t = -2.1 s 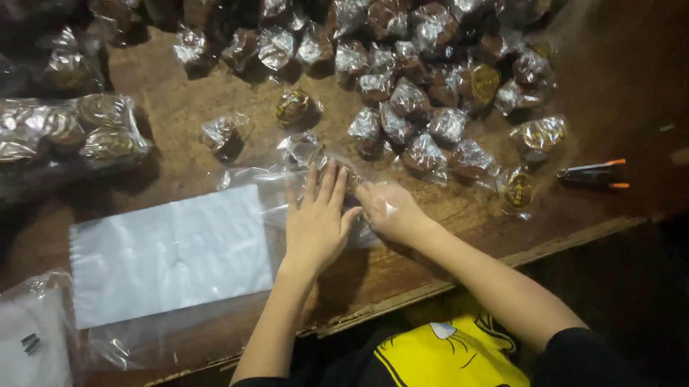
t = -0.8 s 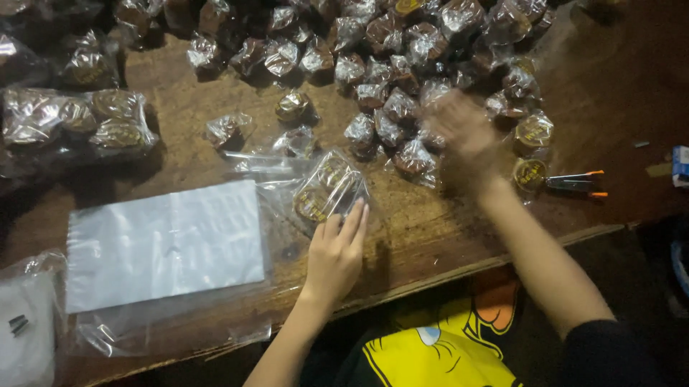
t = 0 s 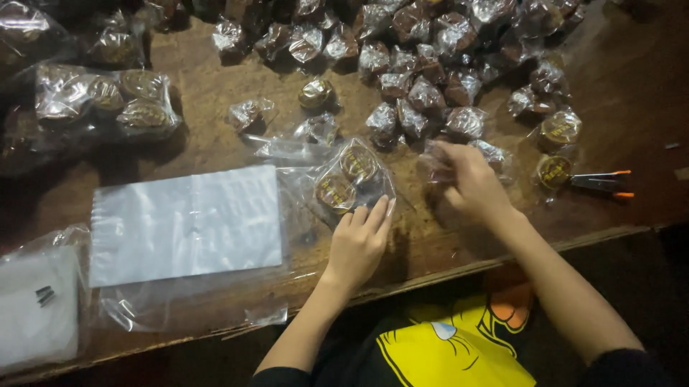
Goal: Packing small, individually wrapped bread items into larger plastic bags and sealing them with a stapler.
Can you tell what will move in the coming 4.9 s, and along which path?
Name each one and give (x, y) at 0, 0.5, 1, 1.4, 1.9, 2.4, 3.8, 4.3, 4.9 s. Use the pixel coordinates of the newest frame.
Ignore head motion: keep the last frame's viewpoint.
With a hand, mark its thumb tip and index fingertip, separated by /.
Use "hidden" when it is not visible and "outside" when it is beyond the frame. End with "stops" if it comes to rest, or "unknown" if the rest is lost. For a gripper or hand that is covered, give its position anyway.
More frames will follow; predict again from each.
clear plastic packing bag: (353, 188) (350, 190) (352, 190) (351, 187) (352, 187) (355, 189) (358, 196) (370, 203) (395, 209)
wrapped bread with gold label: (441, 167) (455, 204) (473, 203) (457, 198) (458, 198) (467, 202) (383, 211) (385, 200) (387, 189)
left hand: (381, 218)/(392, 203) (380, 222)/(393, 204) (387, 217)/(394, 202) (391, 216)/(396, 204) (394, 218)/(398, 207) (393, 220)/(401, 207) (407, 231)/(419, 208) (450, 266)/(456, 230) (391, 172)/(397, 143)
right hand: (448, 189)/(439, 147) (437, 209)/(440, 193) (467, 216)/(464, 193) (450, 222)/(448, 200) (451, 223)/(449, 200) (464, 206)/(465, 188) (384, 275)/(384, 243) unknown

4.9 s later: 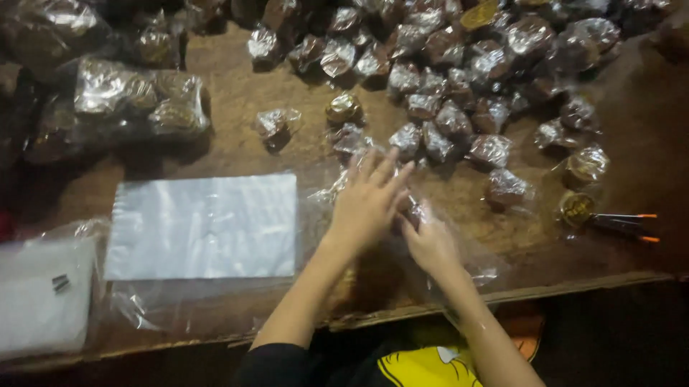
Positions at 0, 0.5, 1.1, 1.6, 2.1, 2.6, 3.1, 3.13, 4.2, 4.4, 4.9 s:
clear plastic packing bag: (407, 231) (407, 224) (396, 220) (397, 206) (394, 211) (395, 206) (393, 210) stops
wrapped bread with gold label: (401, 210) (395, 205) (379, 208) (381, 195) (376, 195) (377, 195) hidden hidden (376, 196) stops
wrapped bread with gold label: (586, 166) (586, 166) (586, 166) (586, 166) (586, 166) (586, 166) (586, 166) (586, 166) (579, 110) (571, 110) (564, 147)
wrapped bread with gold label: hidden hidden hidden hidden hidden hidden (333, 161) (334, 161) (343, 172) stops
left hand: (407, 196)/(416, 167) (412, 208)/(412, 162) (410, 203)/(415, 163) (404, 167)/(381, 130) (399, 167)/(382, 135) (405, 170)/(388, 130) (415, 153)/(381, 115) (415, 155)/(382, 117) (446, 289)/(467, 281) (456, 302)/(447, 301) (435, 266)/(442, 260)
right hand: (393, 216)/(411, 215) (392, 222)/(400, 201) (385, 221)/(385, 213) (380, 197)/(378, 182) (386, 209)/(383, 179) (388, 227)/(395, 187) (566, 222)/(558, 211) (561, 221)/(554, 211) (526, 131)/(557, 101) (546, 125)/(556, 105) (555, 143)/(575, 124)

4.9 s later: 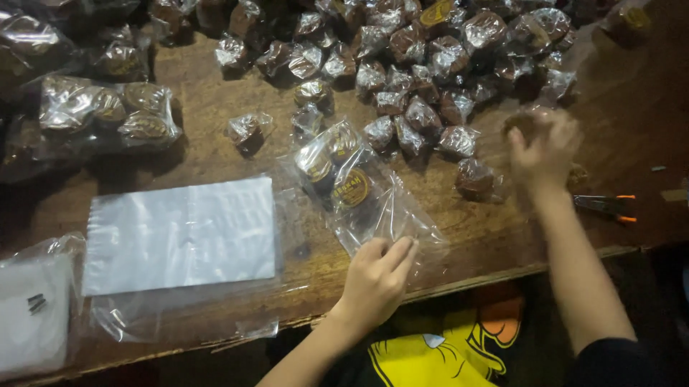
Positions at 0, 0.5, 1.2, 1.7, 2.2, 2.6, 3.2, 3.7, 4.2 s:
clear plastic packing bag: (363, 199) (367, 197) (370, 201) (376, 201) (370, 199) (371, 201) (377, 198) (361, 198) (370, 194)
wrapped bread with gold label: (527, 129) (442, 282) (385, 207) (403, 209) (404, 198) (398, 194) (393, 182) stops
wrapped brown bread: (484, 29) (484, 29) (484, 29) (484, 29) (484, 29) (484, 29) (484, 29) (482, 17) (434, 40)
left hand: (409, 249)/(415, 243) (411, 260)/(427, 243) (431, 294)/(457, 272) (391, 227)/(393, 198) (418, 256)/(403, 195) (423, 258)/(405, 195) (427, 254)/(412, 190) (461, 279)/(459, 266) (431, 244)/(433, 242)
right hand: (520, 126)/(537, 106) (442, 268)/(421, 251) (379, 207)/(397, 184) (415, 217)/(423, 210) (395, 253)/(405, 250) (403, 234)/(411, 230) (478, 196)/(467, 191) (500, 50)/(474, 13) (422, 64)/(436, 53)

